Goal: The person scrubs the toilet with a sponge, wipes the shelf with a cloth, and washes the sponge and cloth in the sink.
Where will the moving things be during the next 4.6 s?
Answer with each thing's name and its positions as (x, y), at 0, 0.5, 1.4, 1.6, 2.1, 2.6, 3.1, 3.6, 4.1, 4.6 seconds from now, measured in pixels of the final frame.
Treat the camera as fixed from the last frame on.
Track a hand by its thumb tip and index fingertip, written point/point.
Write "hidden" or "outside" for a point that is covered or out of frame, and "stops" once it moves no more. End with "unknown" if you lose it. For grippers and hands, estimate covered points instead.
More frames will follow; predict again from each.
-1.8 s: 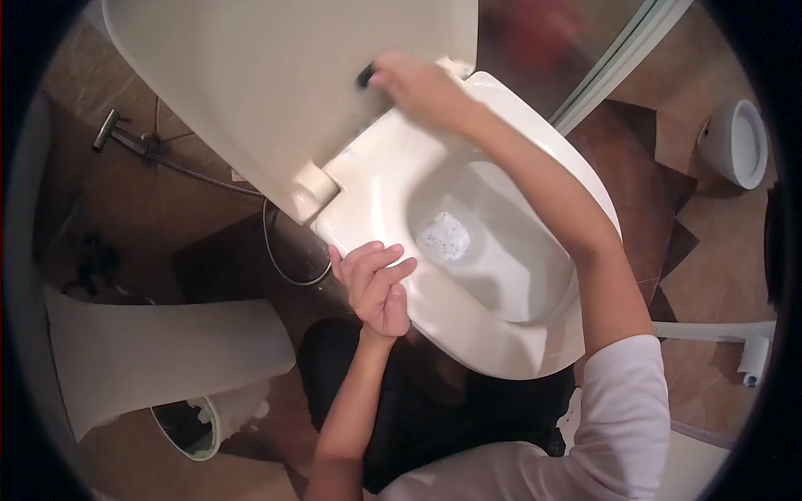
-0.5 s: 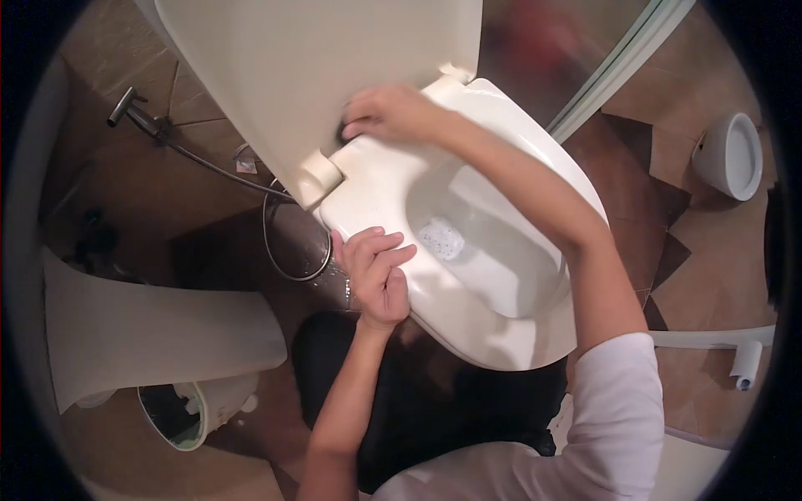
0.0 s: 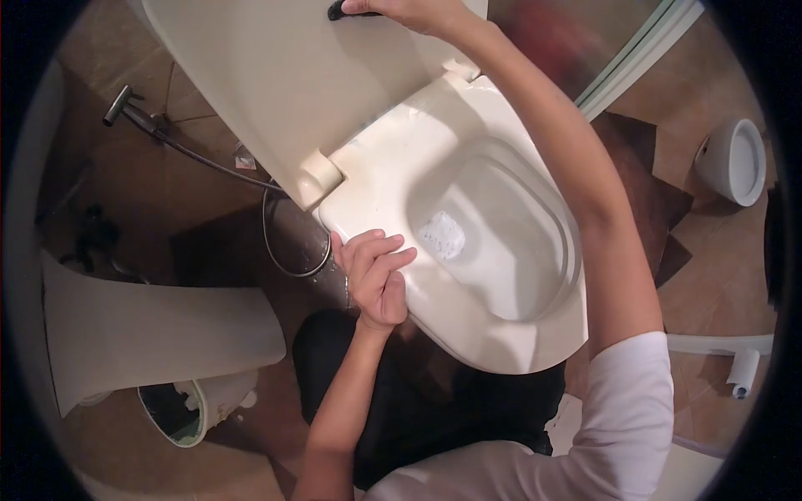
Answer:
black scouring sponge: (343, 10) (352, 59) (361, 112) (398, 64) (368, 105) (374, 100) (379, 80) (397, 68) (353, 123) (375, 111)
right hand: (360, 63)/(360, 62) (359, 61)/(356, 57) (365, 111)/(364, 106) (399, 65)/(401, 65) (379, 104)/(382, 97) (383, 97)/(386, 94) (389, 81)/(390, 79) (396, 78)/(397, 76) (359, 121)/(364, 112) (380, 104)/(382, 97)

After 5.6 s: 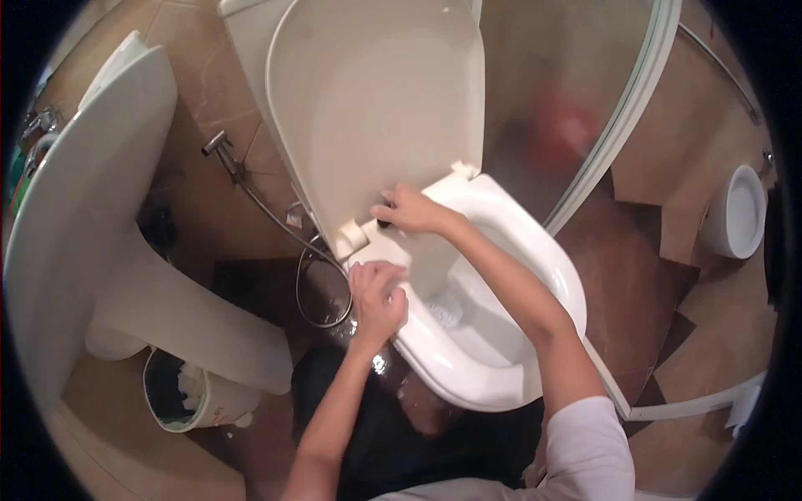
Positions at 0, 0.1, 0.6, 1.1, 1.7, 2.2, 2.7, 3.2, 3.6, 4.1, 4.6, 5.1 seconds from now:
black scouring sponge: (386, 217) (399, 209) (389, 97) (380, 100) (428, 150) (353, 88) (326, 82) (355, 45) (374, 200) (355, 207) (376, 204) (386, 189)
left hand: (394, 289)/(400, 272) (403, 240)/(401, 222) (386, 103)/(382, 89) (363, 129)/(379, 104) (411, 168)/(420, 149) (346, 121)/(355, 90) (319, 118)/(324, 84) (357, 46)/(357, 16) (380, 227)/(381, 208) (353, 235)/(359, 217) (373, 225)/(378, 209) (384, 201)/(391, 192)
right hand: (378, 213)/(387, 210) (399, 212)/(394, 199) (497, 225)/(505, 203) (496, 221)/(503, 202) stops

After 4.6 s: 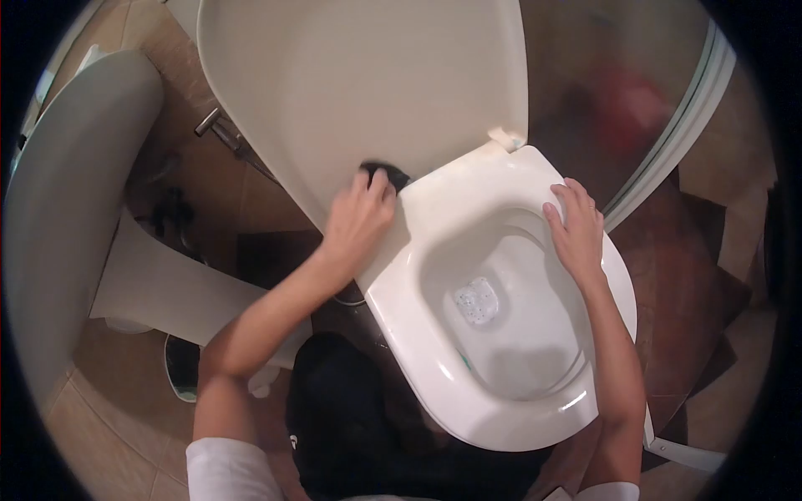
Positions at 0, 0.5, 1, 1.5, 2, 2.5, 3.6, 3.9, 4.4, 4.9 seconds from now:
black scouring sponge: (383, 178) (396, 159) (395, 167) (390, 165) (406, 151) (426, 143) (459, 134) (395, 162) (396, 162) (347, 146)
left hand: (379, 204)/(386, 184) (393, 175)/(402, 163) (390, 189)/(395, 183) (382, 196)/(403, 174) (394, 183)/(414, 160) (414, 174)/(433, 154) (433, 158)/(456, 138) (381, 190)/(403, 171) (377, 187)/(402, 175) (335, 178)/(356, 156)

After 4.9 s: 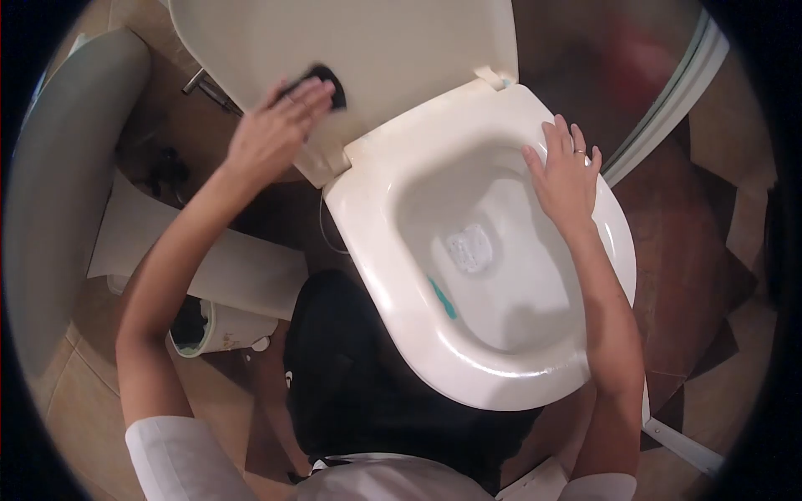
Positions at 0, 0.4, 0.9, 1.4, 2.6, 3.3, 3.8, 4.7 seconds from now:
black scouring sponge: (318, 89) (360, 106) (376, 95) (402, 40) (429, 70) (343, 29) (352, 120) (319, 167)
left hand: (308, 122)/(329, 99) (345, 140)/(369, 115) (360, 129)/(387, 103) (384, 77)/(409, 49) (422, 100)/(435, 76) (309, 68)/(328, 43) (333, 157)/(365, 128) (346, 192)/(331, 160)

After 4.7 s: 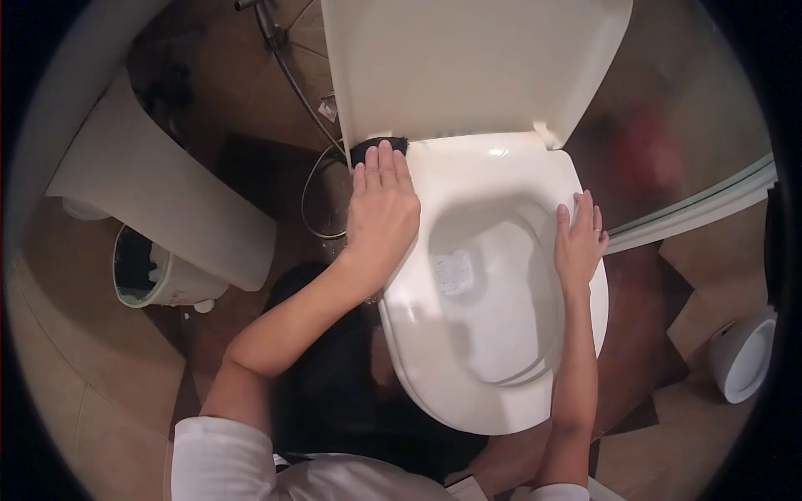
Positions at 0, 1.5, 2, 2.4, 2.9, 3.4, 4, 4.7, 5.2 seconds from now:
black scouring sponge: (378, 152) (276, 270) hidden hidden hidden hidden (564, 192) (461, 140) (427, 138)
left hand: (398, 187)/(394, 150) (238, 278)/(249, 227) unknown

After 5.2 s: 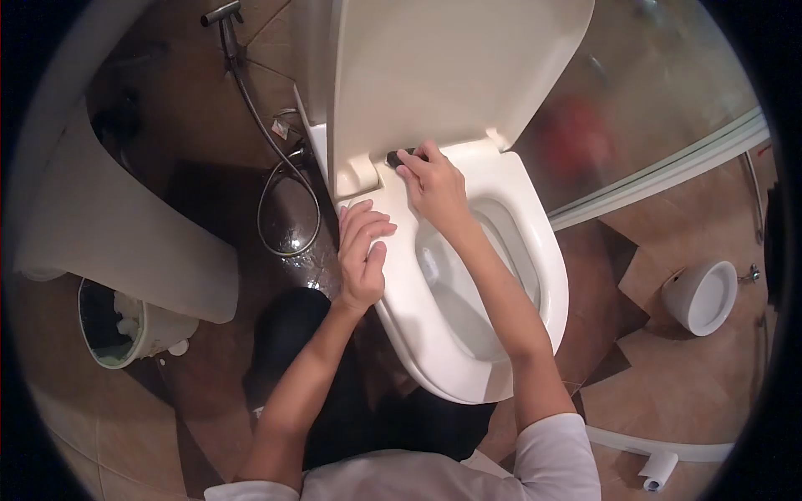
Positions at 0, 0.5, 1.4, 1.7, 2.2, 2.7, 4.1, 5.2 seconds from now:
black scouring sponge: (403, 158) (401, 165) (394, 157) (389, 156) (385, 165) (422, 149) (463, 137) (401, 159)
right hand: (401, 172)/(404, 158) (400, 178)/(403, 164) (397, 171)/(406, 167) (396, 165)/(404, 164) (388, 177)/(388, 172) (425, 157)/(420, 153) (465, 138)/(465, 141) (400, 167)/(402, 164)

